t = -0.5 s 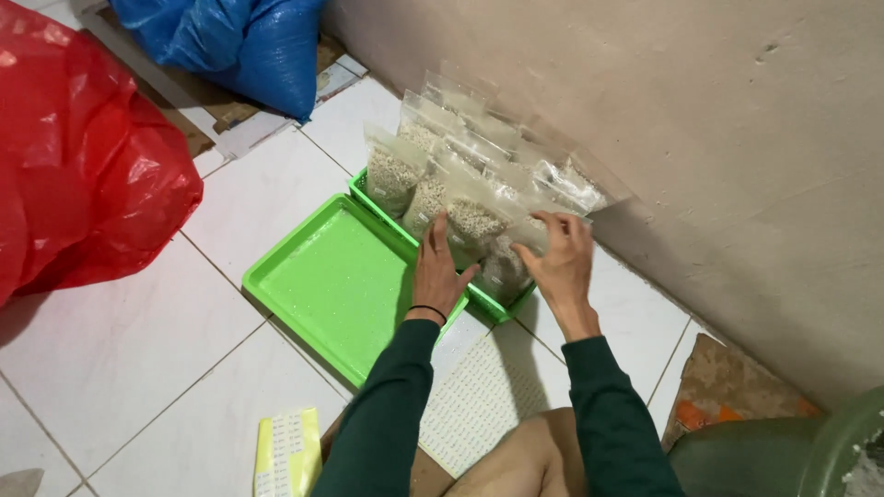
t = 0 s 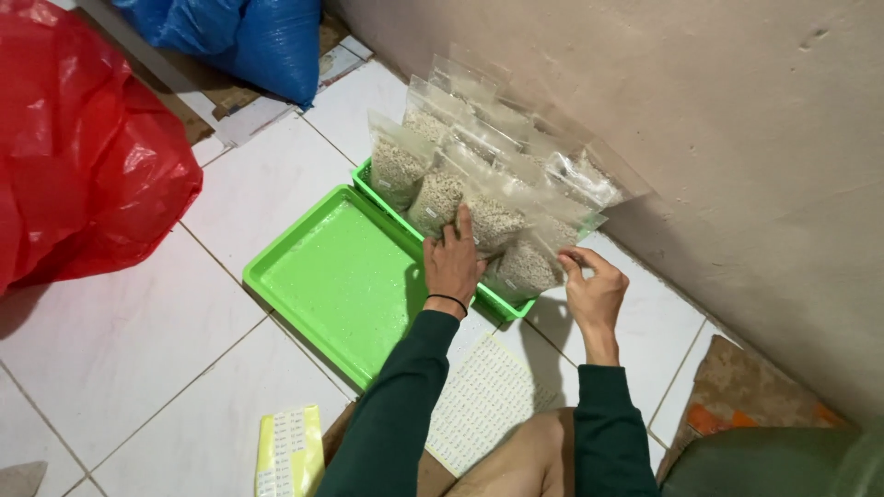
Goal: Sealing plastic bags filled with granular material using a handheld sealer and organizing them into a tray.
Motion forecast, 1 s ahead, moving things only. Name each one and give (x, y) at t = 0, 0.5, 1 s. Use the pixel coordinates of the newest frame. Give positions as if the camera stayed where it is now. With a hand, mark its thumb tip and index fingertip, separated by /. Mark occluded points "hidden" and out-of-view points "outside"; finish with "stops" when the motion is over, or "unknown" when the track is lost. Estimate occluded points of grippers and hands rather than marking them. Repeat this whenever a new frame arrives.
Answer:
clear plastic bag of granules: (493, 222) (483, 222) (473, 221)
clear plastic bag of granules: (532, 261) (511, 266) (511, 266)
left hand: (478, 262)/(460, 206) (460, 256)/(453, 207) (463, 256)/(445, 212)
right hand: (558, 258)/(559, 252) (500, 222)/(510, 203) (488, 204)/(496, 196)

